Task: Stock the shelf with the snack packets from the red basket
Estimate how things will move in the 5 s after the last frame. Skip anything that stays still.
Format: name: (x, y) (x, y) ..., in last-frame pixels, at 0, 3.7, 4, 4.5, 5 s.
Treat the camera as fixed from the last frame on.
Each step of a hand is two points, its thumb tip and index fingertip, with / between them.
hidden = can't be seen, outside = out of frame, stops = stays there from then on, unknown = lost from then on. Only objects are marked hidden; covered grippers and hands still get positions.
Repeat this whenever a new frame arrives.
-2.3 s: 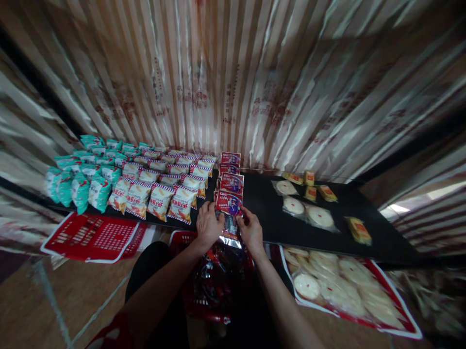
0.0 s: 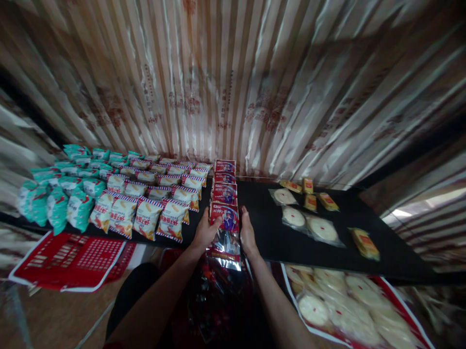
red and silver snack packet: (224, 233) (214, 229) stops

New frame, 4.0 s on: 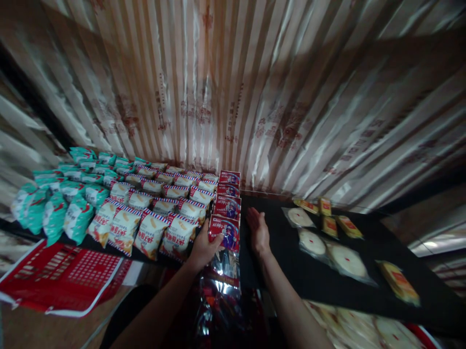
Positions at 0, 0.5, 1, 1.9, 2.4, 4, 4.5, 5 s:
left hand: (222, 235)/(214, 219) (208, 275)/(210, 253) outside/(202, 341) (204, 282)/(202, 260) (177, 321)/(182, 299) (201, 287)/(206, 269) (200, 282)/(201, 262) (198, 281)/(198, 259)
right hand: (263, 212)/(251, 207) (282, 300)/(263, 280) (214, 345)/(210, 331) outside/(209, 348) (251, 314)/(250, 295) unknown

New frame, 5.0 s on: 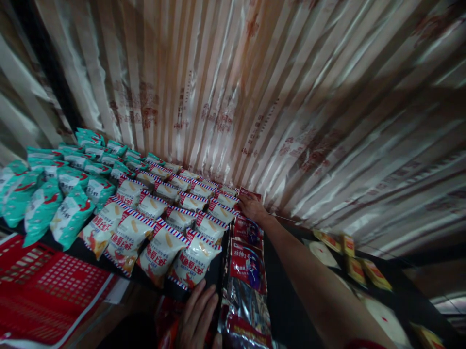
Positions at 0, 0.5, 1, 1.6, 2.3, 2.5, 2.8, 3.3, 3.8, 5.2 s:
red and silver snack packet: hidden hidden hidden hidden hidden hidden outside outside outside (292, 257)
left hand: (217, 331)/(217, 297) (216, 331)/(217, 299) (216, 329)/(218, 299) (203, 321)/(217, 313) outside outside outside outside outside (273, 287)/(272, 259)
right hand: (238, 202)/(235, 198) (239, 200)/(236, 199) (238, 201)/(234, 195) (301, 260)/(292, 248) outside outside outside outside outside (300, 272)/(289, 261)

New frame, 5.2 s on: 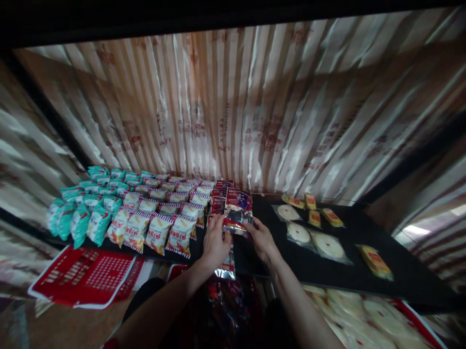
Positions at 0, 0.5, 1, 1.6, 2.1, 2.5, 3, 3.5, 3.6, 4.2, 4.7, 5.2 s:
red and silver snack packet: (237, 212) (228, 196) (224, 195) (223, 194) (223, 190) stops
red and silver snack packet: hidden hidden hidden hidden hidden hidden (212, 340) outside (215, 339) (256, 330) (259, 320) (244, 246)
left hand: (226, 232)/(226, 217) (229, 222)/(228, 211) (229, 217)/(226, 208) (226, 221)/(227, 212) (240, 326)/(254, 328) outside/(210, 347) outside/(210, 341) unknown
right hand: (244, 220)/(243, 217) (233, 199)/(235, 193) (227, 192)/(227, 189) (230, 195)/(228, 193) (256, 237)/(255, 230) (217, 348)/(215, 333) (231, 343)/(220, 331) (224, 340)/(216, 337) (233, 333)/(225, 322) (265, 338)/(264, 314) (271, 313)/(267, 296) (251, 237)/(254, 233)

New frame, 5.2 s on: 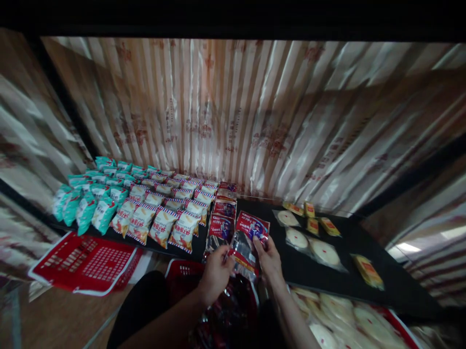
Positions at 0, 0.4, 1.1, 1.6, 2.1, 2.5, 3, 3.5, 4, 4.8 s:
red and silver snack packet: (248, 244) (235, 216) (225, 206) (224, 205) (225, 203) (224, 203) stops
red and silver snack packet: hidden hidden hidden hidden hidden hidden hidden (204, 327) (207, 321) (235, 290)
left hand: (235, 255)/(235, 250) (227, 229)/(221, 216) (220, 217)/(224, 212) (218, 217)/(222, 212) (217, 217)/(219, 210) (223, 231)/(231, 227) (221, 335)/(230, 334) unknown
right hand: (254, 236)/(256, 234) (239, 204)/(245, 198) (232, 197)/(231, 193) (230, 198)/(230, 194) (229, 199)/(229, 195) (235, 205)/(234, 200) (247, 284)/(245, 273) outside/(211, 336) (218, 339)/(211, 341) (257, 310)/(257, 285)

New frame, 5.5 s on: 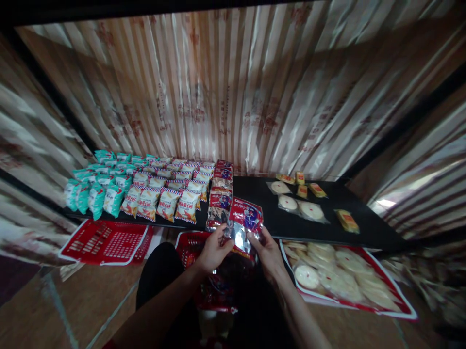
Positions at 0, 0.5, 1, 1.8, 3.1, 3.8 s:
red and silver snack packet: (243, 227) (230, 201) (225, 187) (223, 188) stops
left hand: (234, 242)/(230, 225) (223, 207)/(219, 195) (220, 196)/(217, 189) (218, 198)/(217, 193) (212, 299)/(215, 295) (216, 297)/(222, 289)
right hand: (247, 232)/(249, 223) (235, 198)/(238, 191) (230, 188)/(236, 181) (227, 191)/(229, 187) (219, 294)/(217, 283) (219, 291)/(215, 279)

